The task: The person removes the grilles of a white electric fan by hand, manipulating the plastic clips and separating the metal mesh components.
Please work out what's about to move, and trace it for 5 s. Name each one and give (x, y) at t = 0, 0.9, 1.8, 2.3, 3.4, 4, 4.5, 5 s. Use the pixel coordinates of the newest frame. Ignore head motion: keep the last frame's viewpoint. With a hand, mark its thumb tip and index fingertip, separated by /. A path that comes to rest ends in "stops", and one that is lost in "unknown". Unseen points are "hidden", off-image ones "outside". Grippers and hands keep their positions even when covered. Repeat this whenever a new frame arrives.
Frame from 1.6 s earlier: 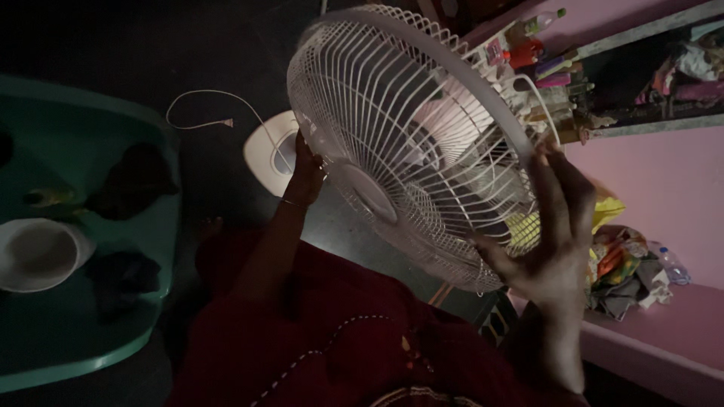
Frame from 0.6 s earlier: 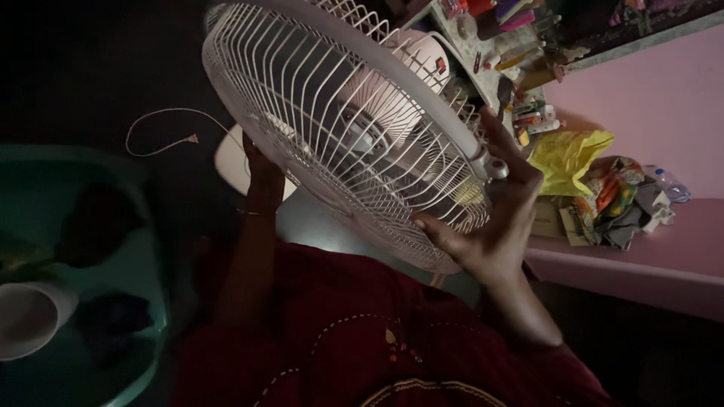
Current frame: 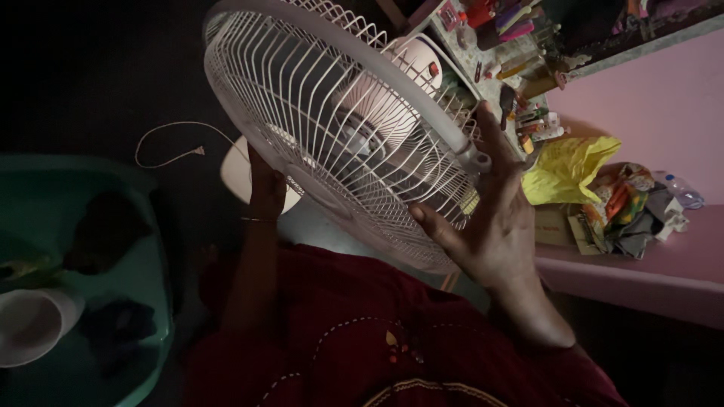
white wire front grille: (322, 172) (316, 168) (317, 169) (309, 158) (319, 151) (340, 146) (338, 140) (349, 132)
grey plastic grille rim ring: (373, 63) (373, 54) (380, 50) (366, 44) (373, 43) (367, 66) (368, 68) (372, 76)
white pedestal fan with rear grille: (368, 122) (364, 116) (363, 110) (359, 102) (368, 96) (379, 99) (389, 98) (394, 91)
left hand: (278, 171)/(256, 130) (285, 169)/(246, 130) (295, 175)/(237, 132) (295, 176)/(237, 132) (332, 189)/(267, 145) (361, 185)/(362, 175) (351, 154)/(387, 171) (343, 146)/(394, 173)
right hand: (412, 211)/(521, 159) (408, 191)/(490, 124) (480, 164)/(483, 124) (470, 159)/(477, 131) (464, 154)/(475, 126) (459, 159)/(472, 124) (463, 155)/(479, 118) (465, 155)/(493, 135)

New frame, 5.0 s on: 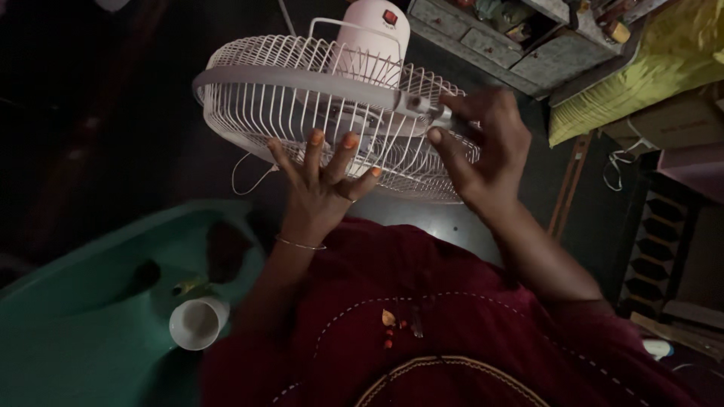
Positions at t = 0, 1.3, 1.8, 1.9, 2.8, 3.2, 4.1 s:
white wire front grille: (330, 145) (350, 162) (317, 187) (319, 193) (302, 215) (292, 227) (303, 226)
grey plastic grille rim ring: (334, 86) (352, 110) (356, 160) (356, 153) (395, 125) stops
white pedestal fan with rear grille: (356, 90) (346, 90) (341, 119) (340, 113) (357, 96) (331, 101) (350, 128)
left hand: (342, 156)/(373, 170) (376, 192)/(385, 155) (238, 164)/(161, 115) (213, 146)/(152, 97) (158, 181)/(152, 202) (172, 189)/(190, 213) (191, 190)/(202, 225)
right hand: (430, 128)/(449, 97) (398, 210)/(414, 179) (392, 207)/(402, 190) (393, 203)/(408, 186) (397, 226)/(421, 188) (404, 169)/(407, 159) (390, 161)/(394, 154)

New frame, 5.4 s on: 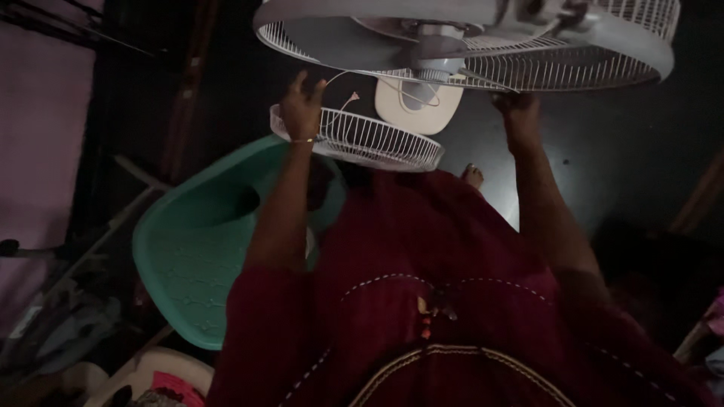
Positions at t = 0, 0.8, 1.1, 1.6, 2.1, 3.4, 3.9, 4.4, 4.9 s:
white wire front grille: (360, 140) (383, 144) (383, 144) (401, 137) (406, 153) (348, 139) (338, 139) (325, 128) (336, 143)
grey plastic grille rim ring: (464, 14) (464, 14) (464, 14) (464, 14) (464, 14) (482, 48) (455, 32) (429, 55) (418, 52)
white pedestal fan with rear grille: (441, 40) (451, 51) (461, 49) (462, 57) (433, 47) (447, 24) (467, 10) (458, 17) (458, 15)
left hand: (325, 82)/(302, 72) (358, 87)/(351, 78) (363, 88)/(355, 84) (370, 93)/(363, 90) (380, 100)/(373, 91) (332, 101)/(328, 117) (332, 94)/(322, 78) (337, 98)/(328, 106) (342, 96)/(331, 98)
right hand: (497, 95)/(504, 76) (476, 93)/(482, 86) (480, 94)/(483, 86) (490, 91)/(500, 84) (499, 96)/(510, 82) (631, 26)/outside (502, 29)/(474, 17) (431, 72)/(422, 47) (412, 65)/(395, 48)

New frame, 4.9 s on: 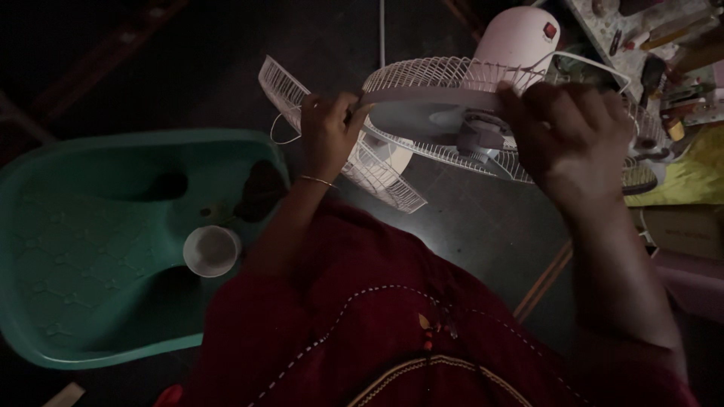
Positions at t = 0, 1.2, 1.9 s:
grey plastic grille rim ring: (481, 102) (506, 118) (507, 130)
white pedestal fan with rear grille: (498, 90) (515, 103) (507, 107)
left hand: (371, 107)/(359, 104) (341, 98)/(331, 110) (323, 92)/(307, 109)
right hand: (498, 109)/(499, 91) (614, 154)/(644, 153) (624, 151)/(635, 162)

